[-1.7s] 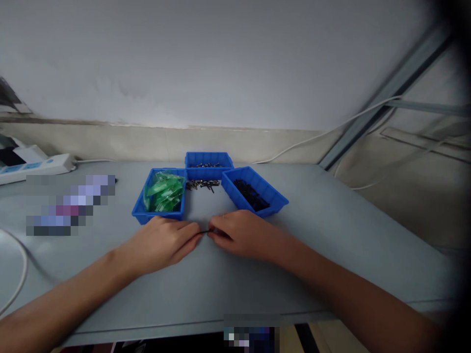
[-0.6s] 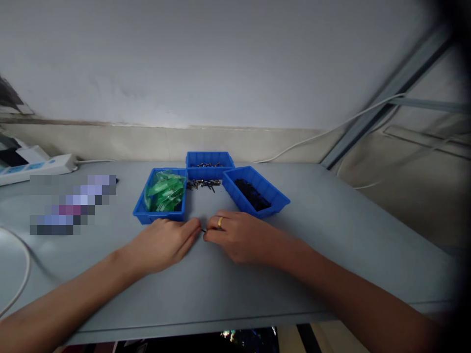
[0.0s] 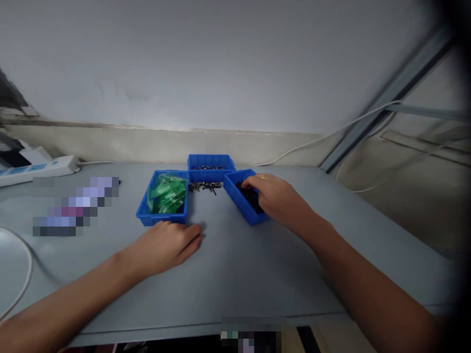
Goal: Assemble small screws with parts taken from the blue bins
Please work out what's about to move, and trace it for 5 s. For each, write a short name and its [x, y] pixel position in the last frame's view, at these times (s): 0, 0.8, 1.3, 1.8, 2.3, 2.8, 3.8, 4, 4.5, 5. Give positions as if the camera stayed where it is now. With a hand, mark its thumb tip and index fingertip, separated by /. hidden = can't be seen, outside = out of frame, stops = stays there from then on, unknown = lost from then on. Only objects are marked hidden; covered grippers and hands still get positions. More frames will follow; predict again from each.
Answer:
small black screw: hidden hidden hidden [203, 219] [202, 234] [205, 231] [204, 229] [203, 227] [203, 227] [203, 232]
left hand: [200, 238]/[195, 242] [200, 240]/[193, 244] [199, 240]/[192, 244] [198, 237]/[192, 238] [200, 238]/[196, 238] [201, 236]/[196, 238] [201, 235]/[204, 228] [200, 233]/[199, 230] [199, 234]/[197, 233] [200, 238]/[196, 240]
right hand: [263, 191]/[243, 189] [224, 204]/[215, 205] [212, 208]/[211, 210] [215, 221]/[209, 227] [213, 236]/[211, 238] [210, 232]/[210, 234] [211, 230]/[213, 234] [210, 229]/[212, 233] [211, 229]/[213, 231] [209, 234]/[212, 237]

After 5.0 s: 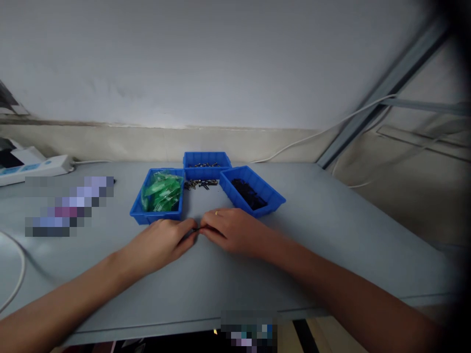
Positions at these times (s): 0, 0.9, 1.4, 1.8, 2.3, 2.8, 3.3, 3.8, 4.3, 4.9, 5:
right hand: [204, 231]/[207, 234] [204, 231]/[208, 235] [202, 238]/[208, 236] [205, 235]/[209, 235] [209, 231]/[208, 231] [206, 227]/[206, 223] [205, 227]/[206, 221] [202, 229]/[206, 227] [203, 236]/[208, 237] stops

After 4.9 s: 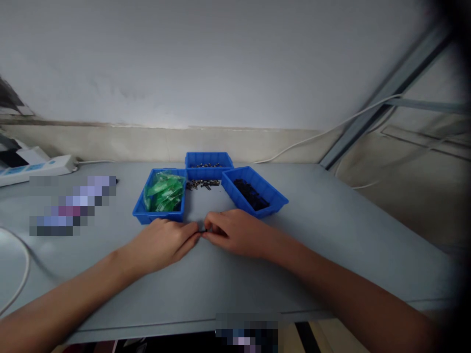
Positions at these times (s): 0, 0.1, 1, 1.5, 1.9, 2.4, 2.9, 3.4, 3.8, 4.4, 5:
left hand: [198, 236]/[190, 240] [198, 236]/[191, 238] [200, 237]/[193, 243] [197, 235]/[192, 239] [197, 235]/[193, 238] [197, 235]/[192, 235] [196, 235]/[191, 237] [199, 235]/[195, 234] [197, 234]/[192, 233] [199, 238]/[192, 241] [201, 235]/[201, 230]

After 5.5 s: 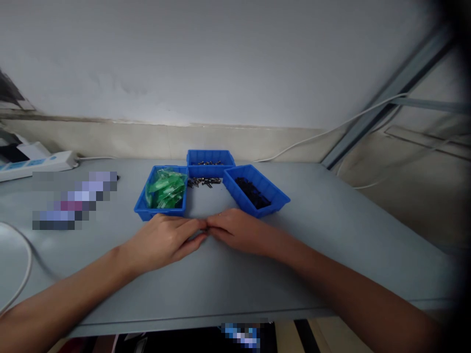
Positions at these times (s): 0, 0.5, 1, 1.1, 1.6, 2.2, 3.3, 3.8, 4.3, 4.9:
left hand: [202, 236]/[205, 230] [199, 234]/[192, 237] [201, 238]/[194, 242] [200, 238]/[194, 242] [198, 233]/[195, 232] [203, 239]/[205, 234] [198, 235]/[193, 237] [197, 231]/[193, 231] [202, 234]/[205, 228] [202, 237]/[202, 233]

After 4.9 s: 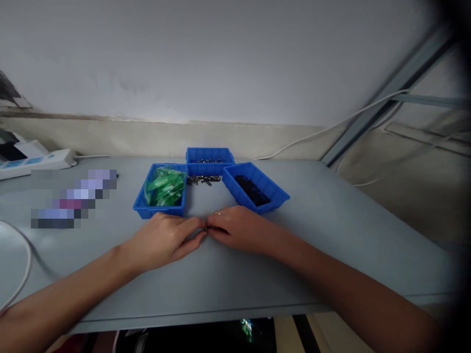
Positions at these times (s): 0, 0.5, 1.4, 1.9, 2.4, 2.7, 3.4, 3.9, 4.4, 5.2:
left hand: [201, 235]/[202, 231] [197, 235]/[192, 239] [199, 238]/[193, 240] [199, 235]/[193, 239] [199, 235]/[192, 239] [198, 235]/[192, 238] [198, 232]/[194, 232] [201, 234]/[200, 233] [198, 235]/[193, 238] [200, 233]/[202, 228]

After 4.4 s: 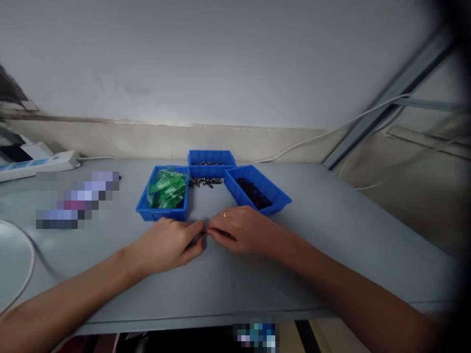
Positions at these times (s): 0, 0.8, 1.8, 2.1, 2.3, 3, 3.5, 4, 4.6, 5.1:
small black screw: [205, 231] [207, 227] [203, 229] [217, 198] hidden hidden hidden hidden hidden hidden
left hand: [200, 237]/[195, 240] [202, 235]/[204, 230] [197, 234]/[191, 237] [201, 227]/[195, 226] [201, 233]/[194, 237] [197, 242]/[189, 248] [197, 237]/[192, 241] [199, 228]/[195, 229] stops
right hand: [212, 232]/[216, 236] [210, 231]/[213, 237] [215, 238]/[211, 239] [231, 210]/[223, 210] [256, 181]/[243, 180] [204, 195]/[200, 192] [203, 200]/[199, 203] [207, 220]/[201, 220] [206, 227]/[203, 227] [208, 231]/[210, 233]

